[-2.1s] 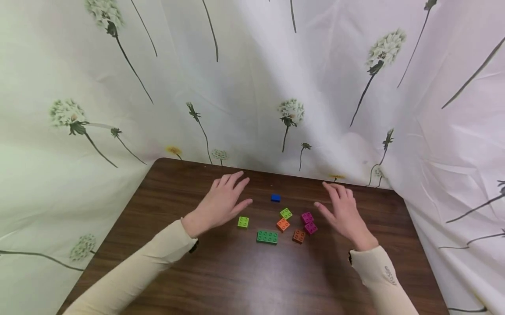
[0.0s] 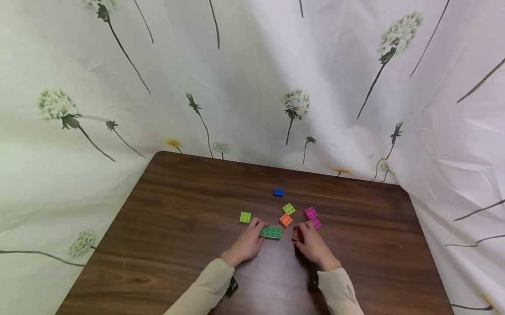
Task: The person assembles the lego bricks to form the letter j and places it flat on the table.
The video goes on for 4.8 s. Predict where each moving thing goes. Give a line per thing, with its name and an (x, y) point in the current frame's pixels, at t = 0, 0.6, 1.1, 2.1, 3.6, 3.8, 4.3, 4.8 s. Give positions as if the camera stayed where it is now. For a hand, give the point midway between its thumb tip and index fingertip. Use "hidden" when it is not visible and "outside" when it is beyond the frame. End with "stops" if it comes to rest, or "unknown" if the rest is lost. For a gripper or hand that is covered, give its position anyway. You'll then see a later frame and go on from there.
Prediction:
brown square lego brick: (297, 234) (288, 232) (283, 233) (280, 233) stops
left hand: (256, 231) (256, 231) (256, 231) (256, 231) (256, 231) (256, 231) (256, 229) (236, 211)
right hand: (284, 235) (275, 232) (269, 232) (266, 231) stops

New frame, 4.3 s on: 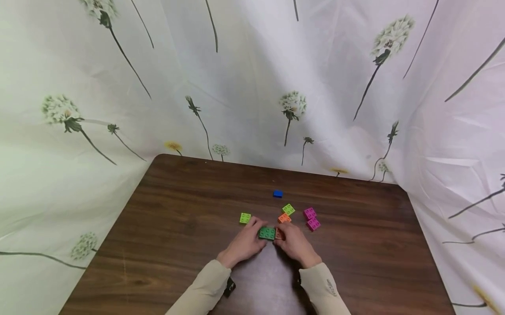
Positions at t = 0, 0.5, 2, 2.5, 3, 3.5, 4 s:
lime green square lego brick: (245, 218) (245, 218) (255, 226) (257, 230) stops
left hand: (256, 231) (236, 213) (250, 227) (252, 231) stops

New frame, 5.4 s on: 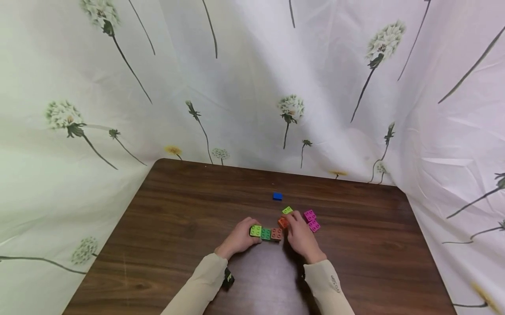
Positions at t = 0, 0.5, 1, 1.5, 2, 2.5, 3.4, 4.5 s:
orange square lego brick: (283, 222) (281, 224) (287, 232) (289, 229) (286, 225) (279, 229) stops
right hand: (274, 220) (270, 223) (275, 233) (276, 230) (272, 225) (265, 227) stops

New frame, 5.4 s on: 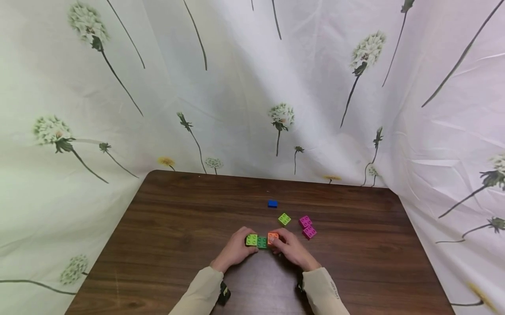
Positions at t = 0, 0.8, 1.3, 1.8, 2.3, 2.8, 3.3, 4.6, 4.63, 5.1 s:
lime green square lego brick: (285, 219) (285, 219) (284, 219) (281, 224) (282, 231) (286, 228) (282, 229) (274, 235) stops
right hand: (260, 237) (264, 231) (274, 221) (270, 225) (271, 232) (273, 226) (269, 228) (259, 235) stops

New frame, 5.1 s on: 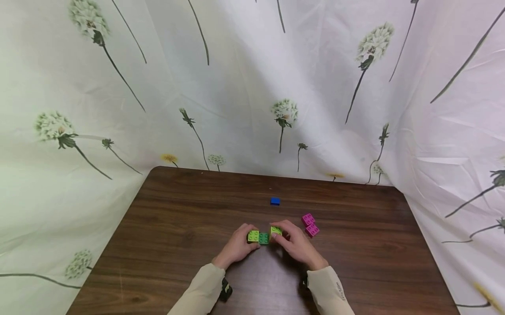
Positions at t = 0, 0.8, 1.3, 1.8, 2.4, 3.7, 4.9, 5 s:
right hand: (261, 229) (262, 229) (262, 230) (261, 230) (262, 231) (262, 230) (300, 225) (299, 226)

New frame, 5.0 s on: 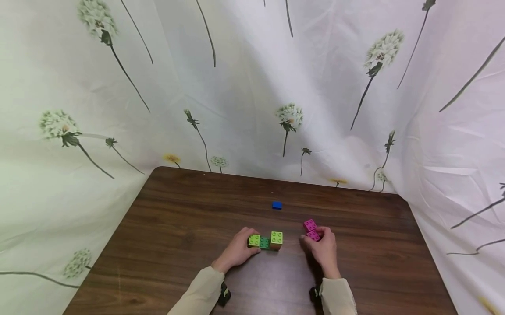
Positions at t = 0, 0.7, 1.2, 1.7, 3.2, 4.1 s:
magenta square lego brick: (313, 235) (313, 237) (315, 234) (304, 230) (283, 234) (282, 235)
right hand: (300, 232) (302, 235) (301, 231) (290, 226) (267, 234) (267, 235)

